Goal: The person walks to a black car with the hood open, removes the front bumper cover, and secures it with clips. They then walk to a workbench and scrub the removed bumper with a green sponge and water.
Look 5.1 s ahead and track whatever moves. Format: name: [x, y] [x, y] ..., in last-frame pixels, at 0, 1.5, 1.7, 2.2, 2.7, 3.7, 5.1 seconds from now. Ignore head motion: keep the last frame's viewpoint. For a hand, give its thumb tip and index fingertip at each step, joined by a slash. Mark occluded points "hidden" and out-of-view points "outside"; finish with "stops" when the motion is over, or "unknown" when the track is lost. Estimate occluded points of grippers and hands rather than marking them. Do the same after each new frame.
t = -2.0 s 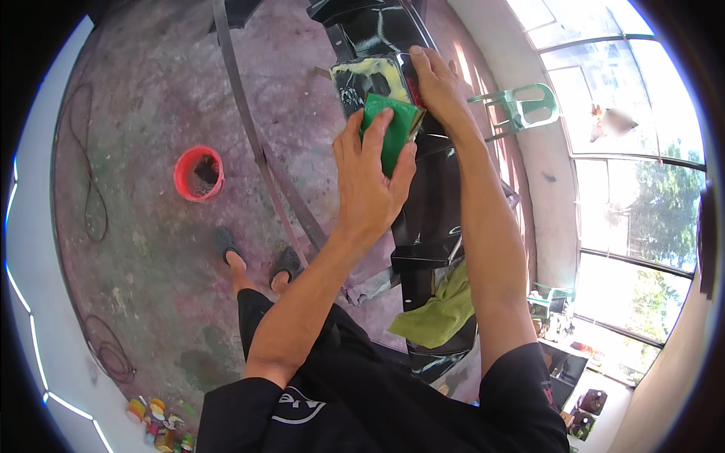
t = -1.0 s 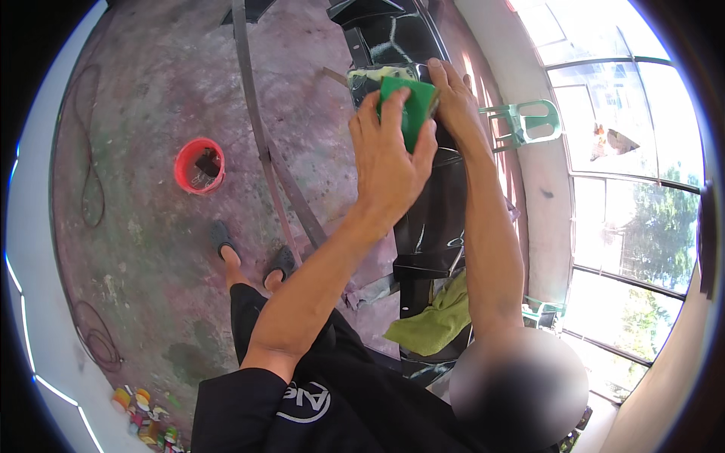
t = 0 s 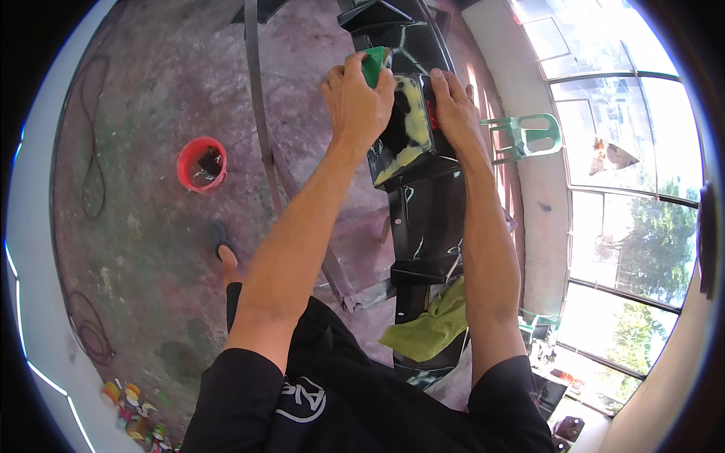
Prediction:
green sanding block: [375, 68] [351, 91] [375, 114] [343, 100] [344, 91] [367, 102] [373, 89]
left hand: [390, 75]/[363, 56] [377, 102]/[350, 83] [393, 126]/[366, 100] [358, 108]/[334, 97] [364, 97]/[338, 81] [385, 111]/[361, 90] [389, 98]/[361, 77]

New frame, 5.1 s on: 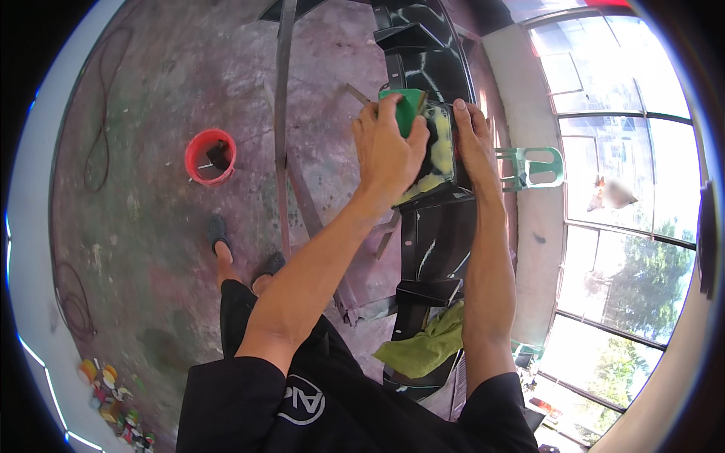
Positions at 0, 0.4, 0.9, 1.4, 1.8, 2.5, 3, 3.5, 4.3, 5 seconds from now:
green sanding block: [403, 111] [418, 169] [415, 176] [403, 188] [428, 178] [430, 154] [419, 181] [388, 202] [439, 167] [361, 195]
left hand: [418, 123]/[394, 97] [422, 179]/[416, 141] [405, 207]/[418, 175] [405, 204]/[421, 177] [422, 201]/[441, 171] [430, 178]/[446, 142] [412, 204]/[426, 172] [387, 224]/[395, 194] [422, 198]/[440, 167] [360, 216]/[365, 186]

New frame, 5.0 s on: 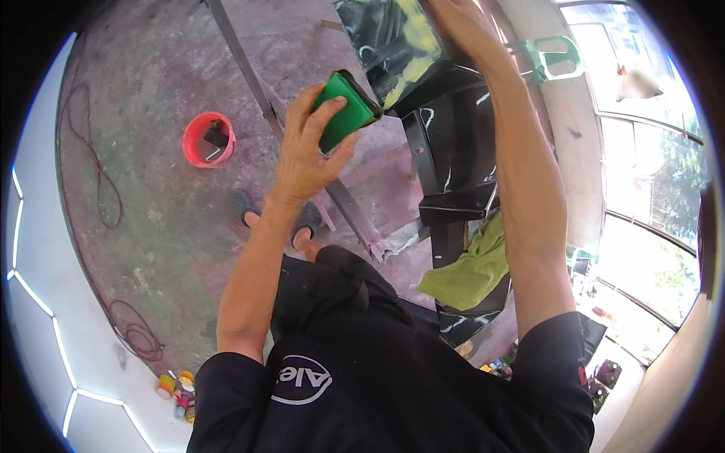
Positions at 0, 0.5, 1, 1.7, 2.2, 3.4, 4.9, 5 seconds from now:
green sanding block: [343, 111] [361, 111] [370, 86] [372, 77] [368, 96] [384, 69] [369, 91] [372, 104]
left hand: [352, 135]/[342, 99] [371, 138]/[360, 98] [384, 112]/[373, 72] [379, 104]/[376, 65] [381, 121]/[376, 81] [393, 98]/[387, 58] [388, 116]/[364, 79] [391, 119]/[365, 81]
right hand: outside outside outside outside [394, 2]/outside outside stops

